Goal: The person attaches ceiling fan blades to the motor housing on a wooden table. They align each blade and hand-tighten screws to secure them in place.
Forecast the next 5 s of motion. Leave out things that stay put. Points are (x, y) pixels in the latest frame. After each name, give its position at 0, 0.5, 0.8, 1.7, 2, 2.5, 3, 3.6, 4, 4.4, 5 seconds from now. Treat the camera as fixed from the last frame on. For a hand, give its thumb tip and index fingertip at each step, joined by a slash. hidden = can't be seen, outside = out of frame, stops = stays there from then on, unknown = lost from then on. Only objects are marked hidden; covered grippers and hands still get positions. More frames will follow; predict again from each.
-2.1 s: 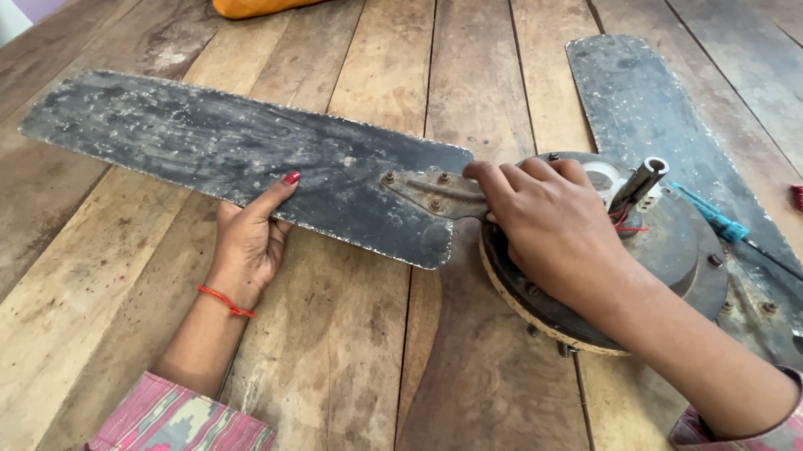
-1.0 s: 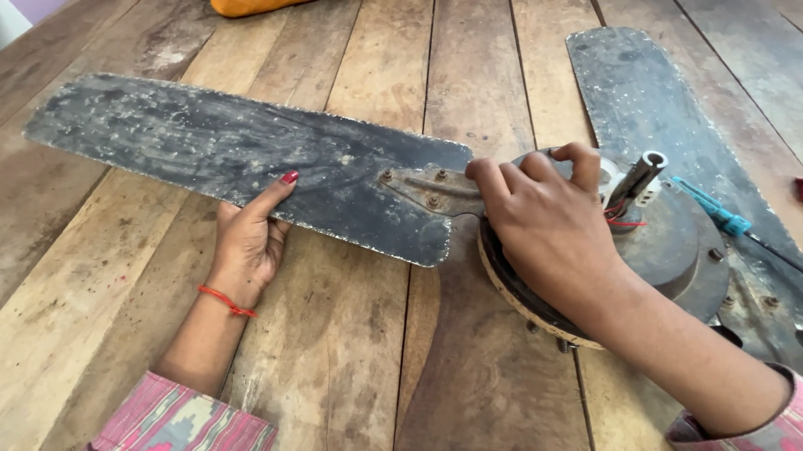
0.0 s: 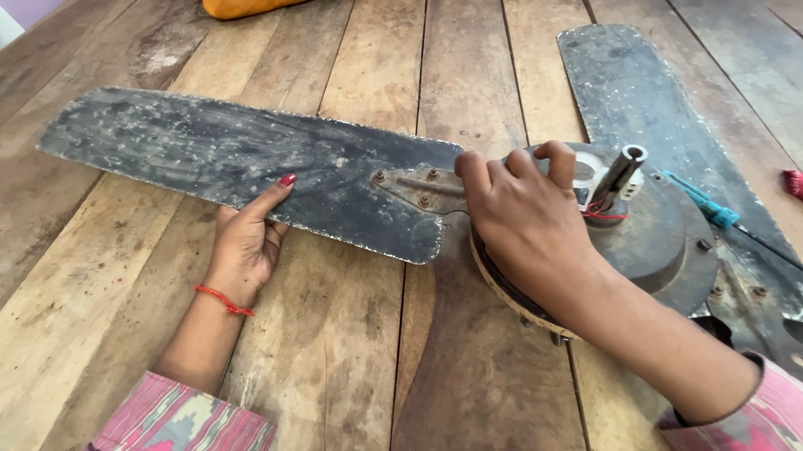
worn dark fan blade: (247, 163) (264, 166) (263, 167) (267, 161) stops
round fan motor housing: (597, 238) (590, 235) (594, 221) stops
blue-handled screwdriver: (734, 223) (734, 223) (734, 223) (734, 223) (734, 223) (734, 223) (734, 223) (734, 223) (747, 210) (768, 200) outside
left hand: (287, 187)/(282, 178) (292, 191)/(273, 173) (277, 187)/(199, 182) (607, 436)/(668, 342) (589, 430)/(652, 351) (584, 440)/(653, 363) (592, 401)/(633, 352) (584, 397)/(626, 353) (578, 392)/(617, 347) (582, 391)/(622, 346) (576, 386)/(618, 344)
right hand: (496, 192)/(476, 170) (486, 196)/(473, 177) (503, 245)/(497, 233) (551, 396)/(529, 357) (568, 376)/(554, 362) (618, 382)/(612, 375) (644, 385)/(620, 357) (659, 367)/(635, 348) (758, 230)/(764, 205) (782, 222)/(774, 210) outside

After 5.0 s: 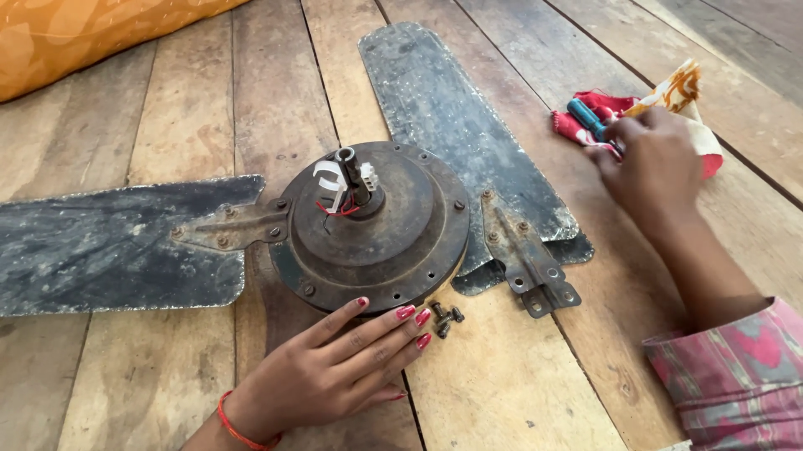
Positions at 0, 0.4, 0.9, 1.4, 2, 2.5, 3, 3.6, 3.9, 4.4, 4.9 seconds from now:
worn dark fan blade: (98, 251) (98, 251) (98, 251) (98, 251) (98, 251) (98, 251) (98, 251) (98, 200) (150, 145) (175, 126) (165, 119)
round fan motor housing: (369, 227) (369, 227) (369, 227) (369, 227) (369, 227) (369, 227) (362, 233) (355, 237) (352, 227) (349, 227) (346, 223)
worn dark fan blade: (449, 128) (448, 128) (473, 127) (547, 72) (554, 98) (557, 98) (551, 95) (541, 94) (533, 91) (526, 102) (539, 107)
blue-handled screwdriver: (607, 138) (569, 143) stops
left hand: (403, 395)/(423, 341) (402, 392)/(422, 338) (398, 387)/(418, 334) (398, 384)/(417, 331) (396, 379)/(417, 331) (457, 328)/(480, 289) (460, 264)/(465, 213) (437, 299)/(447, 240) (434, 306)/(432, 250) (423, 306)/(408, 262) (424, 306)/(410, 259)
right hand: (589, 157)/(606, 138) (524, 187)/(553, 183) (550, 151)/(551, 151) (594, 118)/(582, 115) (556, 134)/(554, 128) (552, 136)/(552, 129) (552, 138)/(554, 129) (544, 141)/(546, 128) (528, 144)/(541, 125) (512, 166)/(522, 149) (549, 142)/(552, 131)

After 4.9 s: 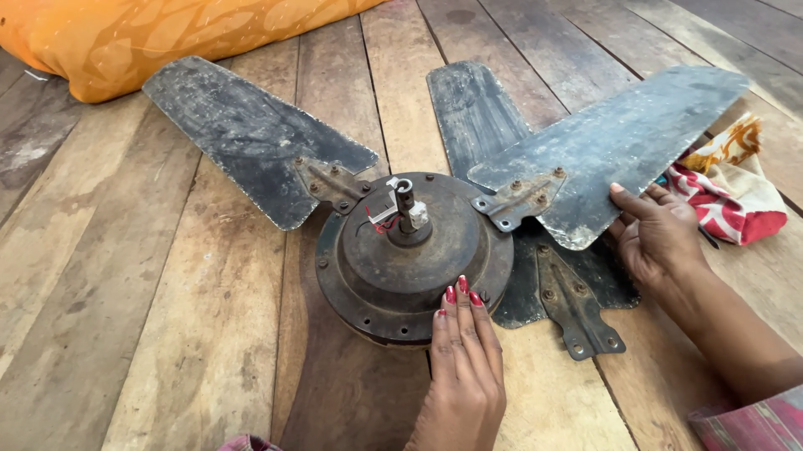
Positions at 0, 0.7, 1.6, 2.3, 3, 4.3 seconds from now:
worn dark fan blade: (612, 150) (637, 158) (635, 156) (635, 156) (641, 161) (651, 182)
small dark screw: hidden hidden hidden (529, 288) (584, 180) hidden
left hand: (480, 346)/(469, 295) (483, 344)/(472, 294) (481, 346)/(470, 292) (473, 339)/(470, 292) (506, 336)/(508, 265) (519, 302)/(504, 225)
right hand: (619, 186)/(622, 175) (625, 199)/(634, 189) (506, 351)/(510, 333) (543, 285)/(538, 283) (591, 177)/(592, 174) (592, 131)/(598, 131)

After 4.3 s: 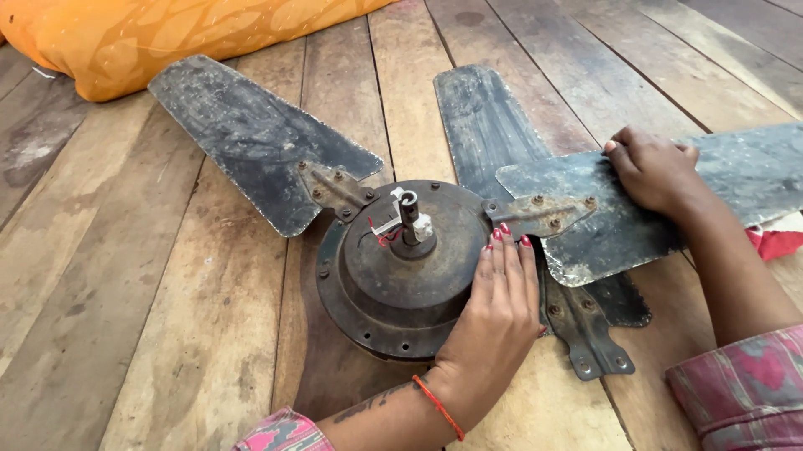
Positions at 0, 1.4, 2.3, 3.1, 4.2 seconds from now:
left hand: (533, 321)/(521, 241) (514, 311)/(535, 223) (516, 318)/(504, 221) (514, 313)/(505, 216) (514, 310)/(508, 223)
right hand: (611, 146)/(617, 146) (508, 205)/(511, 194) (507, 214)/(513, 210) (507, 229)/(490, 212) (515, 240)/(500, 223)

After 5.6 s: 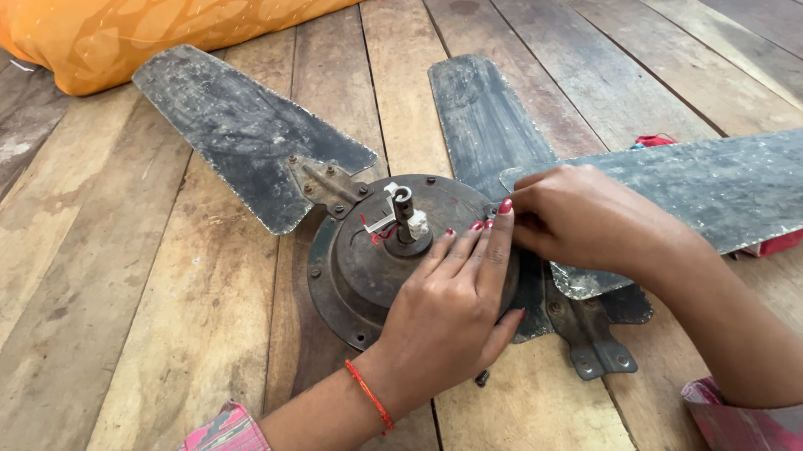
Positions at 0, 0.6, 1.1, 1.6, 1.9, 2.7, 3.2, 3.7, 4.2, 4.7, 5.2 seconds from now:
right hand: (508, 231)/(514, 217) (506, 244)/(507, 221) (513, 243)/(503, 218) (511, 244)/(495, 220) (511, 243)/(502, 222) (512, 245)/(505, 224) (505, 237)/(504, 215) (497, 235)/(508, 218) (512, 243)/(502, 217) (511, 245)/(500, 222) (510, 242)/(504, 215)

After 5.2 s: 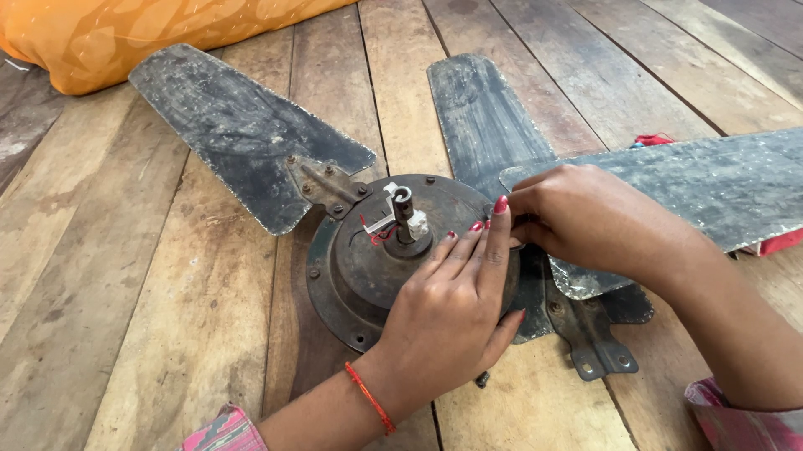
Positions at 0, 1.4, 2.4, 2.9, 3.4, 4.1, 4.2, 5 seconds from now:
worn dark fan blade: (251, 134) (251, 134) (230, 147) stops
small dark screw: hidden hidden hidden (518, 199) (526, 207) (523, 217) (525, 218) hidden
left hand: (521, 317)/(493, 204) (525, 319)/(498, 204) (531, 307)/(500, 201) (523, 315)/(493, 197) (525, 315)/(505, 211) (524, 315)/(505, 212) (524, 314)/(508, 211) (521, 310)/(521, 238)
right hand: (511, 241)/(505, 214) (512, 249)/(502, 225) (507, 236)/(504, 211) (528, 202)/(525, 190) (526, 215)/(525, 198) (520, 227)/(521, 209) (517, 229)/(518, 208) (578, 149)/(579, 147)

